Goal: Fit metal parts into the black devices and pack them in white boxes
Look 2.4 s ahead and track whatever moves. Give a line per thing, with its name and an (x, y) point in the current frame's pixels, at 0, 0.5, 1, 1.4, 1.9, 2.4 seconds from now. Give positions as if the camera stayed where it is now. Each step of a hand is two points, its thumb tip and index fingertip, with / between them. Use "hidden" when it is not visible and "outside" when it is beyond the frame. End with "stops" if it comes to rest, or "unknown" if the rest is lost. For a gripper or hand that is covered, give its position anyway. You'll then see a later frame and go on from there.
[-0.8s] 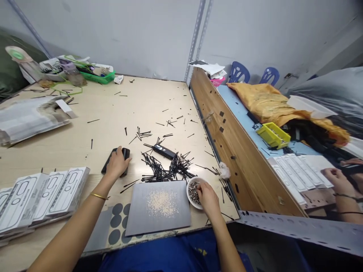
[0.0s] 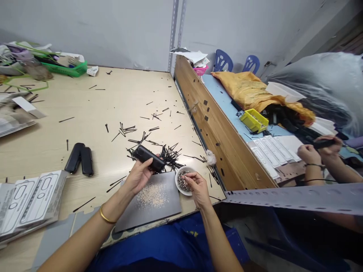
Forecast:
black oblong device: (149, 158) (156, 170) (155, 171) (147, 175) (132, 173) (138, 194)
small metal part: (184, 175) (172, 177) (170, 179) (163, 181) hidden hidden
left hand: (153, 159)/(151, 152) (155, 166)/(161, 165) (153, 168)/(158, 166) (147, 172)/(152, 169) (139, 177)/(139, 172) (137, 179)/(143, 181)
right hand: (185, 177)/(186, 176) (175, 178)/(172, 179) (175, 179)/(172, 181) (167, 181)/(163, 181) (170, 181)/(168, 177) (138, 163)/(143, 150)

